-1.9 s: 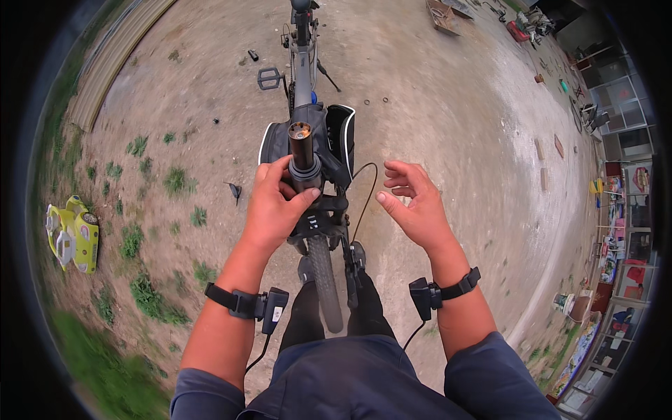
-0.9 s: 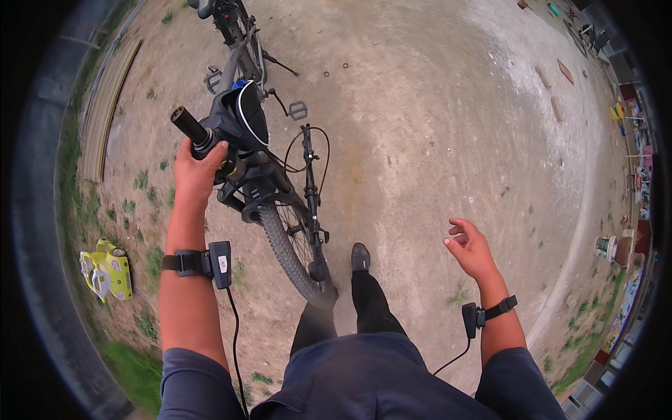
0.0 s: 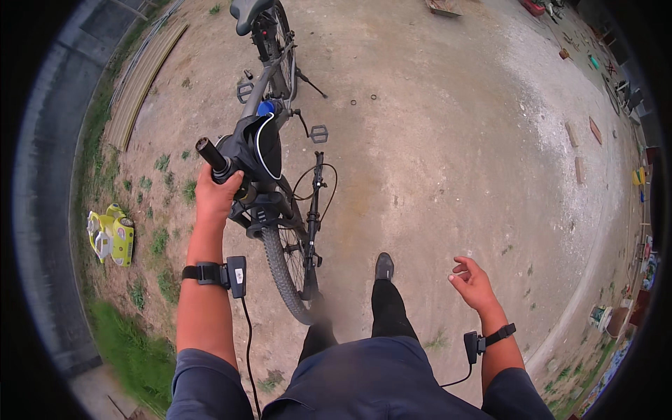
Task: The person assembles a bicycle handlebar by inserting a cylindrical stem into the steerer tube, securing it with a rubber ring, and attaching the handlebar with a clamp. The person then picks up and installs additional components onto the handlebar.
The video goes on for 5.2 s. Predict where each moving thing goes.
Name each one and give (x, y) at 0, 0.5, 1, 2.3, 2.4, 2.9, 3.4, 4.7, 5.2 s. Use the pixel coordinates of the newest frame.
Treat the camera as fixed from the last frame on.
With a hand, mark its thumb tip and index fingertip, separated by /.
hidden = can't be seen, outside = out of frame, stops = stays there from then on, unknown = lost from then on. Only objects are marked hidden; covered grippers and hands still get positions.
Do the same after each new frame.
gray mountain bicycle: (258, 121) (259, 119) (265, 123) (270, 99) stops
left hand: (239, 173)/(225, 165) (240, 177)/(223, 172) (243, 190)/(219, 183) (370, 169)/(354, 175) (366, 154)/(352, 161) (348, 91)/(339, 98) (351, 58)/(344, 65) outside outside
right hand: (450, 278)/(456, 260) (488, 235)/(489, 217) (497, 193)/(499, 182) (512, 103)/(509, 108) (512, 98)/(510, 103) (489, 47)/(489, 53) (476, 30)/(477, 38) outside outside

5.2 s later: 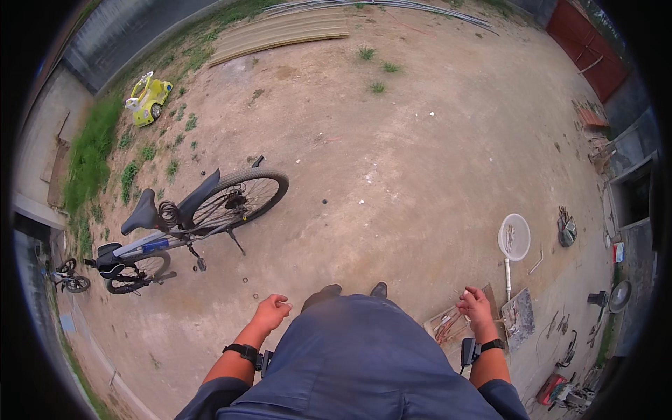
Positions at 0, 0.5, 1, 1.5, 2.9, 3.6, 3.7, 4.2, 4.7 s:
left hand: (290, 306)/(285, 300) (298, 321)/(291, 316) (297, 299)/(291, 298) (286, 263)/(282, 264) (259, 149)/(260, 159) (243, 115)/(250, 125) (239, 118)/(246, 127) (213, 135)/(220, 142) (211, 118)/(216, 124)
right hand: (465, 293)/(465, 290) (466, 289)/(465, 286) (457, 248)/(457, 246) (429, 184)/(431, 185) (286, 59)/(289, 63) (219, 72)/(221, 75) (211, 81)/(213, 84) (178, 117)/(181, 120) (182, 132)/(182, 137)

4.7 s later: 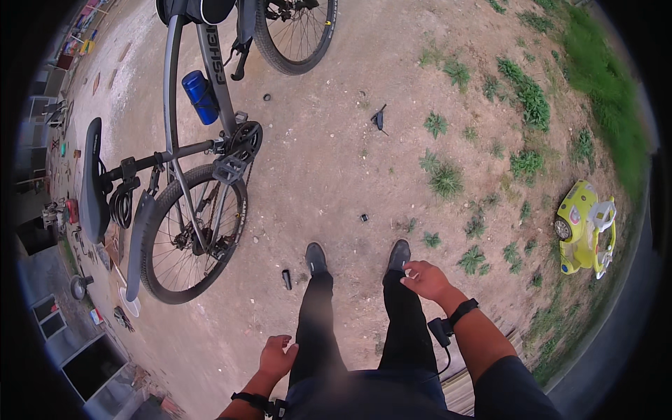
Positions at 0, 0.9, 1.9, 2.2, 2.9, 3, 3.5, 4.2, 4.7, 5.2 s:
black cylindrical spacer with silver rims: (364, 217) (364, 217) (329, 306) (307, 335) (237, 415) (240, 413) (222, 418) (165, 401) (106, 344) (75, 276)
left hand: (296, 346)/(288, 337) (294, 313)/(292, 297) (326, 318)/(319, 303) (298, 339)/(297, 319) (236, 414)/(267, 412) (248, 415)/(263, 405) outside/(221, 412) (169, 400)/(173, 396) (108, 344)/(112, 339) (77, 276)/(82, 271)
right hand: (403, 282)/(405, 269) (367, 230)/(376, 225) (329, 299)/(333, 299) (284, 319)/(287, 308) (232, 411)/(233, 403) (232, 408)/(234, 401) (220, 410)/(222, 402) (168, 405)/(164, 396) (110, 346)/(106, 339) (75, 282)/(73, 273)

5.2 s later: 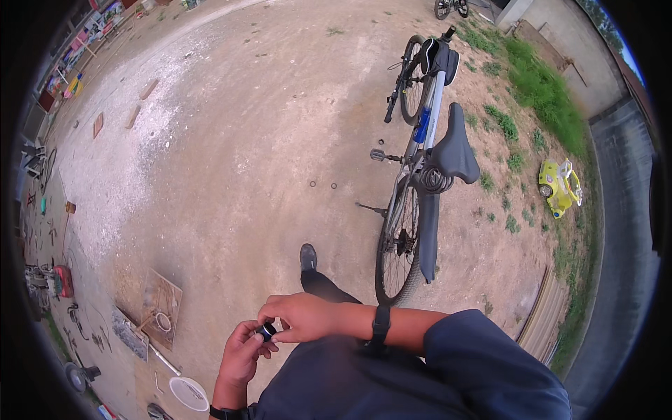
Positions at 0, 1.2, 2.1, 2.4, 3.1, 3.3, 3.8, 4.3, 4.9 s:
black cylindrical spacer with silver rims: (266, 332) (294, 46) (404, 41) (373, 55) hidden hidden hidden hidden hidden
black tapered headset ring: (381, 142) (381, 142) (381, 142) (381, 142) (381, 142) (381, 142) (381, 142) (358, 136) (370, 55)
left hand: (258, 333)/(261, 323) (290, 48)/(298, 44) (400, 39)/(407, 44) (369, 53)/(373, 59) (353, 108)/(359, 112) (359, 120)/(367, 126) (369, 137)/(376, 142) (358, 133)/(359, 137) (366, 59)/(367, 67)
right hand: (277, 339)/(264, 324) (335, 55)/(345, 57) (421, 69)/(426, 77) (382, 89)/(383, 98) (316, 112)/(316, 116) (305, 116)/(306, 121) (305, 135)/(299, 140) (324, 120)/(324, 128) (352, 69)/(356, 71)

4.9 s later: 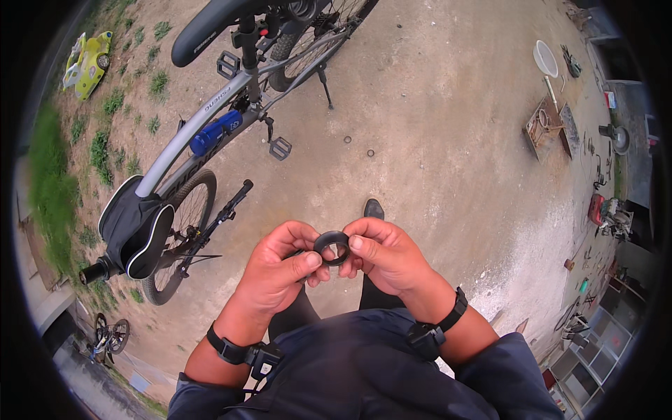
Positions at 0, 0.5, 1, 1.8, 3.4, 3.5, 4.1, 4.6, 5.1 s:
gray mountain bicycle: (215, 136) (215, 136) (215, 136) (215, 136) (232, 156) (233, 156) (243, 153) (251, 153) (252, 156)
black cylindrical spacer with silver rims: hidden (219, 347) (168, 411) (129, 351) (142, 276) (143, 274) hidden hidden hidden
black tapered headset ring: (333, 248) (262, 361) outside (131, 370) (116, 265) (116, 265) (114, 266) (113, 269) (111, 271)
left hand: (312, 257)/(313, 238) (249, 353)/(245, 329) outside/(185, 410) (135, 359)/(124, 340) (146, 274)/(135, 264) (147, 272)/(136, 262) (173, 279)/(157, 270) (174, 272)/(162, 263) (175, 269)/(164, 260)
right hand: (352, 240)/(339, 238) (242, 355)/(234, 305) outside/(189, 379) (159, 365)/(128, 358) (140, 266)/(115, 253) (140, 266)/(115, 253) (138, 271)/(116, 253) (138, 275)/(116, 256) (136, 277)/(114, 259)

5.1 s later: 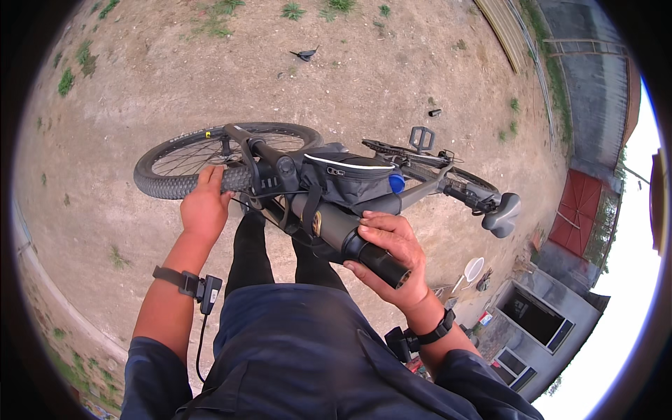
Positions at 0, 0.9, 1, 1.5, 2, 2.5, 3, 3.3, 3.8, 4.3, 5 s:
gray mountain bicycle: (360, 189) (364, 189) (366, 191) (401, 203) (420, 211) (421, 209) (417, 210) (397, 208) (376, 202) stops
black cylindrical spacer with silver rims: hidden hidden hidden (202, 230) (389, 284) (365, 256) (355, 247) (360, 250) (363, 246) stops
black tapered headset ring: (355, 244) (348, 240) (348, 238) (337, 231) hidden hidden hidden hidden (347, 235) stops
left hand: (228, 193)/(221, 168) (221, 194)/(210, 165) (216, 192)/(204, 166) (201, 243)/(199, 205) (381, 297)/(405, 272) (352, 263)/(381, 246) (347, 261)/(368, 238) (346, 258)/(366, 236) (340, 253)/(351, 212) stops
right hand: (349, 263)/(360, 229) (342, 258)/(355, 224) (342, 257)/(354, 223) (334, 252)/(349, 219) (335, 246)/(346, 217) (332, 245)/(344, 218) (335, 247)/(348, 218) (366, 282)/(377, 237) (359, 267)/(376, 242) (361, 266)/(372, 241) (359, 270)/(377, 234)

